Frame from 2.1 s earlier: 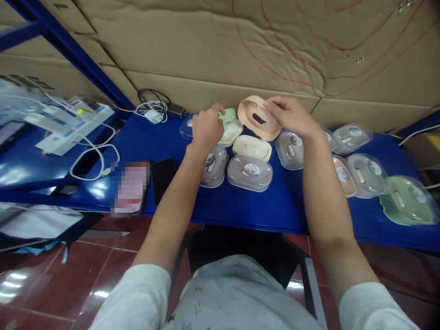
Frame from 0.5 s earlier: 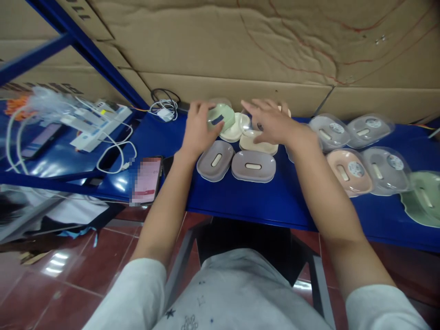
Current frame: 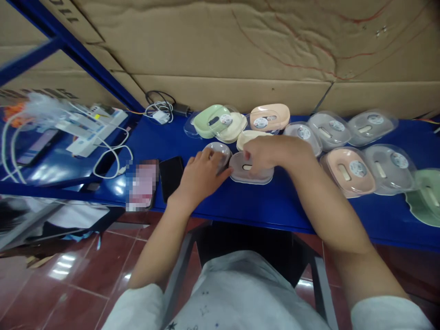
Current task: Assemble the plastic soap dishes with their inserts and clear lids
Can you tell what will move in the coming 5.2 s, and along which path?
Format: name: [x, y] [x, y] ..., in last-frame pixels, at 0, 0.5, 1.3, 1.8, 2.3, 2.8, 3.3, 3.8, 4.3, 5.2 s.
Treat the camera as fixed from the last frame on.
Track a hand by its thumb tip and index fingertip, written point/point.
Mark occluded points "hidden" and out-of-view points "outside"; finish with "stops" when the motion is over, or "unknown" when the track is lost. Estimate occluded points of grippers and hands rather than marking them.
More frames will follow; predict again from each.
grey soap dish: [218, 156] [211, 162] [203, 105] stops
cream soap dish insert: hidden hidden [222, 161] [222, 161] [214, 143] [207, 98] [184, 104] stops
grey soap dish: [250, 169] [239, 170] [260, 111] [251, 125] stops
cream soap dish insert: hidden hidden [250, 171] [251, 172] [256, 106] [254, 109] stops
clear lid with sticker: [352, 169] [352, 169] [352, 169] [352, 169] [352, 169] [350, 171] [299, 194] [270, 142] [256, 104] [256, 104]
peach soap dish: [349, 172] [349, 172] [349, 172] [349, 172] [349, 172] [347, 175] [295, 198] [265, 190] [252, 186] [225, 96]
cream soap dish insert: hidden hidden hidden hidden hidden hidden hidden hidden [265, 206] [254, 187]
left hand: [229, 165]/[224, 154] [223, 175]/[221, 161] [213, 129]/[217, 115] [212, 155]/[215, 138] [205, 161]/[210, 156] [201, 99]/[198, 98] [256, 201]/[264, 177] [251, 201]/[258, 178] [254, 205]/[254, 197] [218, 107]/[224, 97]
right hand: [254, 174]/[247, 162] [240, 173]/[236, 166] [252, 138]/[246, 134] [266, 183]/[255, 184] [274, 122]/[269, 100] [332, 189]/[363, 164] [294, 216]/[303, 195] [266, 155]/[266, 137] [271, 137]/[270, 112] [268, 205]/[260, 200]

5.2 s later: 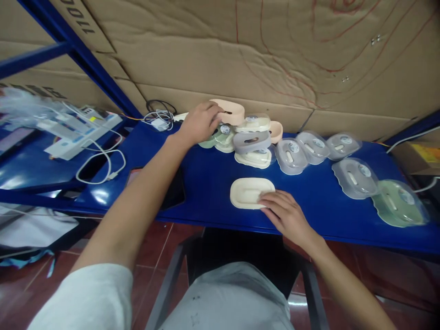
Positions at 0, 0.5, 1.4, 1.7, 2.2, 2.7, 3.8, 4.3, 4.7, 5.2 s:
cream soap dish insert: [252, 193] [246, 105] [230, 106] stops
grey soap dish: [291, 158] [291, 158] [295, 187] [285, 192] [281, 177] [288, 132] [284, 132] stops
cream soap dish insert: hidden hidden hidden hidden [280, 197] [280, 191] [291, 124] [260, 111] stops
clear lid with sticker: [314, 145] [314, 145] [314, 145] [314, 145] [314, 145] hidden hidden hidden [310, 141] [330, 134]
grey soap dish: [312, 149] [312, 149] [312, 149] [312, 149] [312, 149] hidden hidden hidden [309, 146] [320, 134]
left hand: [220, 121]/[225, 112] [233, 159]/[236, 143] [274, 196]/[289, 185] [276, 202]/[279, 197] [280, 187]/[281, 179] [276, 209]/[278, 201] [261, 164]/[267, 153] [265, 173]/[271, 171] [267, 178]/[272, 179] [277, 181]/[278, 161]
right hand: [265, 210]/[257, 205] [261, 109]/[259, 105] [288, 169]/[289, 156] [292, 168]/[287, 164] [291, 195]/[287, 180] [288, 142]/[290, 134] [303, 133]/[300, 128] [286, 119]/[287, 111] [302, 151]/[312, 134] [313, 142]/[331, 122]

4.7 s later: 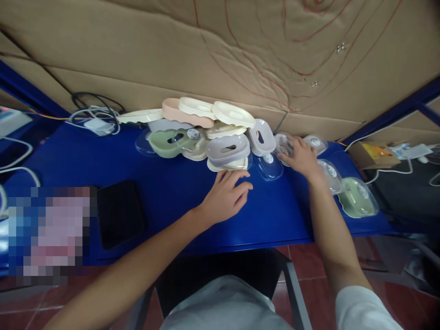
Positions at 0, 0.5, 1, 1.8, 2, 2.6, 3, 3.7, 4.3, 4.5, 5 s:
clear lid with sticker: [285, 144] [304, 139] [296, 144] [283, 149] [283, 149] hidden hidden hidden hidden hidden hidden
grey soap dish: [284, 148] [294, 139] [246, 177] [256, 160] [302, 131] [283, 151] stops
cream soap dish insert: hidden hidden [246, 173] [241, 177] [248, 185] [239, 172] [292, 134] [285, 140] stops
clear lid with sticker: [331, 174] [331, 174] [331, 174] [331, 174] [331, 174] [331, 174] [331, 174] [292, 181] [295, 177] [309, 146] [278, 134]
grey soap dish: [331, 180] [331, 180] [331, 180] [331, 180] [331, 180] [331, 180] [331, 180] [291, 186] [261, 205] [261, 207] [258, 200]
left hand: [245, 189]/[250, 190] [255, 194]/[255, 171] [251, 188]/[250, 172] [254, 190]/[249, 166] [260, 205]/[251, 163] [250, 185]/[247, 161] [255, 193]/[249, 162] [260, 209]/[263, 194] [264, 230]/[272, 221] [262, 232]/[265, 224] [261, 222]/[264, 220]
right hand: [278, 154]/[286, 137] [289, 147]/[303, 126] [285, 145]/[296, 130] [269, 163]/[261, 164] [307, 134]/[300, 137] [253, 208]/[243, 186] [293, 140]/[295, 139] [289, 195]/[297, 178] [307, 182]/[309, 172] [318, 137]/[315, 133] [281, 148]/[283, 132]

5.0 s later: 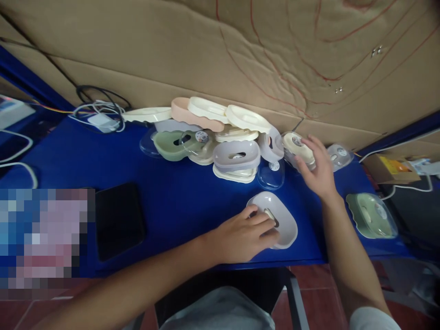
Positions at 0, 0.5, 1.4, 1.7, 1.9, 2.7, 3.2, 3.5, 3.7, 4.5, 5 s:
grey soap dish: [274, 220] [265, 201] [264, 199] [260, 198] [267, 191] [295, 138] stops
cream soap dish insert: hidden [272, 241] [286, 137] [280, 146] stops
clear lid with sticker: [374, 214] [374, 214] [374, 214] [374, 214] [374, 214] [372, 212] [291, 212] [325, 174] [303, 135] [298, 135] [298, 135]
green soap dish: [371, 217] [371, 217] [371, 217] [371, 217] [371, 217] [365, 217] [285, 217] [274, 216] [272, 215] [264, 135] [255, 118]
cream soap dish insert: hidden hidden hidden hidden hidden hidden hidden hidden hidden [264, 216] [285, 216]
left hand: [271, 239]/[274, 237] [270, 228]/[272, 214] [273, 226]/[273, 213] [270, 221]/[272, 209] [269, 222]/[276, 211] [263, 223]/[272, 223] [270, 239]/[284, 224] [269, 235]/[278, 227] [269, 234]/[275, 227] [265, 159]/[274, 150] [256, 133]/[266, 122]
right hand: [296, 159]/[300, 141] [283, 185]/[283, 191] [296, 147]/[294, 135] [285, 236]/[277, 200] [288, 227]/[282, 211] [358, 205]/[384, 190] [294, 231]/[301, 199] [315, 191]/[328, 160] [303, 150]/[314, 119] [263, 237]/[256, 220] [284, 233]/[282, 227]

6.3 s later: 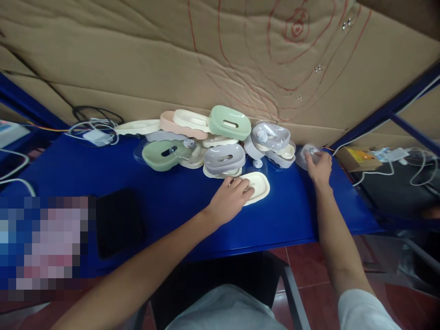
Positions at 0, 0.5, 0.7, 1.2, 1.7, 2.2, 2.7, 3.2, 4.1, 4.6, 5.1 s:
grey soap dish: [224, 158] [224, 158] [224, 158] [224, 158] [224, 158] [224, 158] [224, 158] [224, 158] [224, 158] [225, 160] [215, 185]
cream soap dish insert: [252, 188] [284, 204] [293, 191] [292, 189] stops
clear lid with sticker: [309, 154] [317, 160] [317, 160] [279, 186] [281, 180] [279, 181] [279, 181] [279, 181] [254, 199] [251, 201] [251, 201]
grey soap dish: [307, 159] [314, 165] [314, 164] [271, 187] [223, 213] [228, 222] [234, 225] [324, 182] [306, 172] stops
cream soap dish insert: hidden hidden hidden hidden [225, 212] [230, 220] [217, 241] [204, 214] [211, 204] [206, 199] [195, 205]
left hand: [244, 192]/[251, 190] [269, 212]/[276, 212] [277, 194]/[284, 194] [264, 219]/[250, 172] [221, 225]/[220, 200] [234, 241]/[222, 200] [231, 253]/[219, 201] [210, 230]/[188, 203] [205, 220]/[208, 205] [199, 216]/[204, 207] [199, 216]/[192, 193]
right hand: [307, 154]/[315, 154] [310, 161]/[320, 158] [306, 163]/[323, 159] [273, 211]/[288, 178] [276, 191]/[285, 175] [231, 252]/[228, 223] [240, 251]/[233, 227] [321, 186]/[325, 182] [265, 216]/[256, 206] [231, 174]/[223, 164] [221, 199]/[213, 195]

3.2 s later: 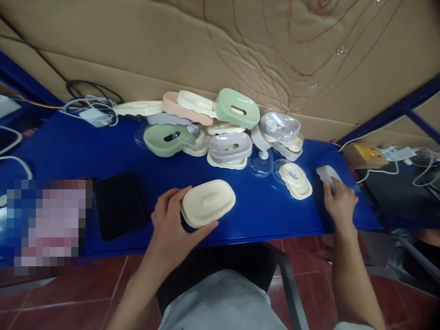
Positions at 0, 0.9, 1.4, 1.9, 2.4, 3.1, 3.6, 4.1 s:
grey soap dish: [230, 147] [230, 147] [231, 149] [220, 174] [210, 180] [211, 185] [214, 191] [227, 206]
clear lid with sticker: [288, 172] [261, 190] [261, 190] [261, 190] [261, 190] [261, 190] [254, 190] [239, 198]
grey soap dish: [329, 177] [313, 166] stops
cream soap dish insert: [208, 203] [215, 193] [210, 187] [200, 193] [207, 197] [210, 187] [213, 191] [227, 205]
left hand: [213, 218]/[192, 190] [209, 208]/[212, 194] [203, 204]/[208, 195] [203, 204]/[197, 180] [200, 201]/[203, 186] [200, 203]/[204, 193] [205, 208]/[207, 193] [218, 224]/[215, 195]
right hand: [326, 182]/[330, 177] [269, 208]/[260, 198] [237, 164]/[229, 153] [227, 188]/[218, 183] [217, 198]/[208, 190] [220, 201]/[209, 195] [262, 204]/[259, 180] [251, 221]/[250, 199]

